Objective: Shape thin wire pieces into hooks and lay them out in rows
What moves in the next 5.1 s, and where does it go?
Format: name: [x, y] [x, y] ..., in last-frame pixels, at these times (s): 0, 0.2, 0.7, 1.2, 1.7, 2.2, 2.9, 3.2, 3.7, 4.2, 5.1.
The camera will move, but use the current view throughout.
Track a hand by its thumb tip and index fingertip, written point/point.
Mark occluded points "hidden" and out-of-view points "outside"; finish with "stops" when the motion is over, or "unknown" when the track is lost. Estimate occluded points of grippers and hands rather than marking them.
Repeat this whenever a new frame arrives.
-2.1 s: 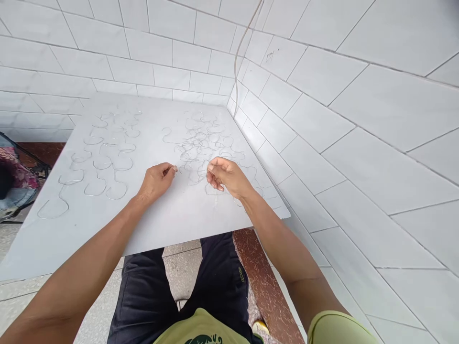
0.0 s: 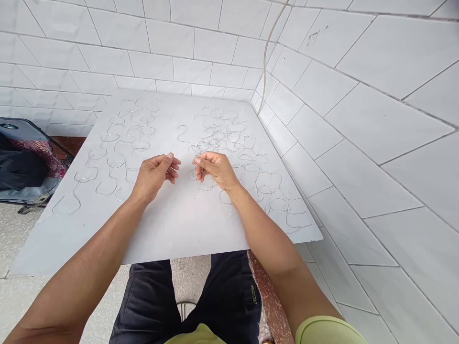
thin wire hook: [185, 163] [184, 166] [181, 166] [180, 163] [181, 164] [181, 165] [181, 168] [180, 168] [182, 172] [194, 175] [191, 174]
left hand: [175, 153]/[179, 166] [175, 154]/[179, 170] [169, 152]/[179, 163] [166, 149]/[181, 160] [174, 153]/[185, 164] [171, 151]/[180, 166] [182, 161]/[189, 159] [178, 157]/[182, 158] [182, 162]/[188, 167] [192, 173]/[199, 178] [189, 163]/[191, 172]
right hand: [195, 159]/[195, 165] [193, 160]/[194, 167] [189, 162]/[190, 169] [190, 161]/[189, 165] [191, 167]/[189, 169] [192, 164]/[192, 172] [185, 172]/[184, 176] [189, 163]/[185, 170] [194, 155]/[196, 166] [192, 156]/[186, 159] [206, 145]/[195, 156]

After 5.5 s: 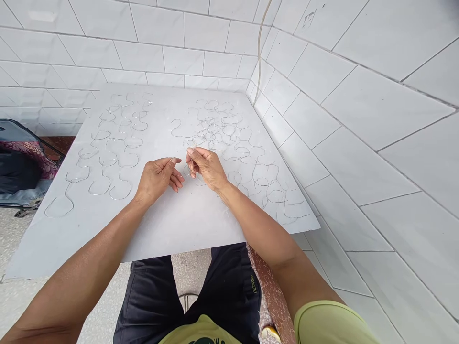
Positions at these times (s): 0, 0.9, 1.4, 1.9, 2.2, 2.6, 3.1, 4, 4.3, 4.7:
left hand: [181, 158]/[184, 164] [172, 163]/[173, 176] [173, 163]/[174, 174] [175, 163]/[181, 171] [173, 159]/[179, 163] [175, 165]/[180, 172] [174, 158]/[178, 163] stops
right hand: [188, 147]/[188, 163] [185, 156]/[180, 157] [184, 162]/[183, 171] [184, 161]/[181, 169] [188, 154]/[181, 159] [185, 158]/[180, 161] [186, 156]/[186, 162] [186, 156]/[184, 161] [185, 156]/[183, 161] [186, 154]/[186, 157]

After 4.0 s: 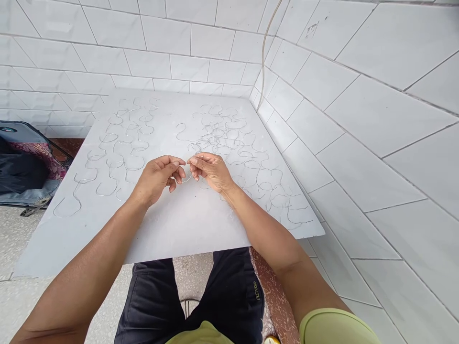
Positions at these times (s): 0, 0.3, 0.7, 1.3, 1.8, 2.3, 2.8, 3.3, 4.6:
left hand: [182, 163]/[185, 166] [185, 164]/[188, 168] [182, 163]/[186, 167] [183, 165]/[186, 168] [191, 169]/[187, 174] [188, 167]/[184, 174] [190, 172]/[186, 176] [187, 168]/[183, 174] [190, 170]/[186, 175]
right hand: [192, 159]/[190, 164] [191, 160]/[189, 164] [192, 158]/[192, 161] [191, 158]/[194, 162] [190, 159]/[192, 164] [187, 167]/[187, 169] [192, 169]/[191, 171] [196, 160]/[197, 164] [202, 159]/[195, 164]

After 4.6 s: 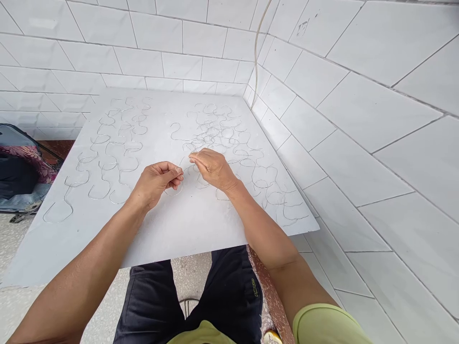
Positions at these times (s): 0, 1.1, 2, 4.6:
thin wire hook: [185, 170] [176, 177] [177, 173] [45, 243]
left hand: [185, 171]/[180, 176] [175, 162]/[174, 170] [167, 162]/[172, 165] unknown
right hand: [196, 159]/[189, 164] [175, 178]/[180, 184] [187, 165]/[192, 175] [142, 159]/[152, 178]

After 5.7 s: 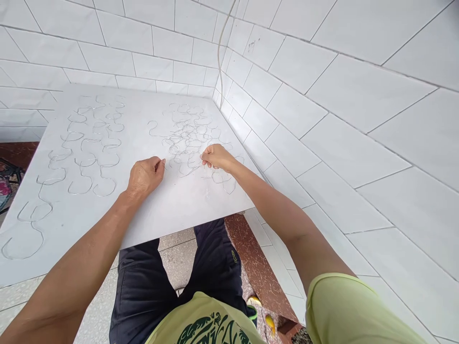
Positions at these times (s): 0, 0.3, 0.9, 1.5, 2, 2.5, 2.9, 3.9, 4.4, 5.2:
thin wire hook: [204, 167] [195, 163] [172, 159] [164, 157] [167, 159] stops
left hand: [164, 162]/[156, 173] [166, 159]/[164, 168] [160, 153]/[161, 159] [155, 148]/[158, 153] [161, 155]/[163, 163] [161, 157]/[165, 162] [161, 157]/[164, 165] [166, 154]/[168, 161] [162, 159]/[167, 163] [164, 162]/[169, 166]
right hand: [200, 161]/[205, 160] [189, 148]/[194, 149] [174, 148]/[177, 152] [167, 157]/[169, 167] [170, 155]/[176, 167] [173, 158]/[182, 168] [173, 161]/[183, 168] [168, 156]/[175, 165] [169, 159]/[177, 166] [169, 162]/[180, 168]

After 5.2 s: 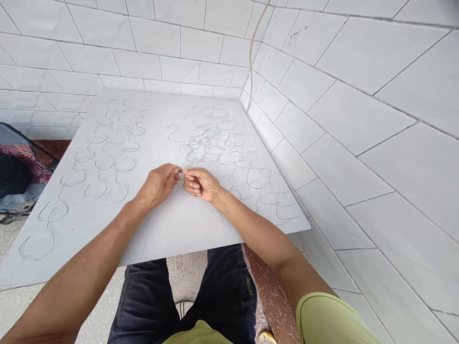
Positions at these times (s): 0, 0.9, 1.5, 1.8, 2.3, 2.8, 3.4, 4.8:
thin wire hook: [181, 172] [179, 158] [180, 168] [184, 173] [184, 178] [184, 178] [184, 170] [185, 172]
left hand: [177, 171]/[182, 176] [167, 156]/[166, 155] [176, 163]/[177, 168] [178, 166]/[177, 173] [187, 176]/[184, 183] [187, 171]/[181, 177] [179, 171]/[176, 173] [182, 167]/[180, 172]
right hand: [183, 172]/[194, 179] [189, 160]/[193, 173] [186, 169]/[187, 174] [190, 160]/[189, 167] [190, 158]/[188, 172] [196, 152]/[188, 166] [194, 159]/[195, 151] [208, 145]/[195, 157]

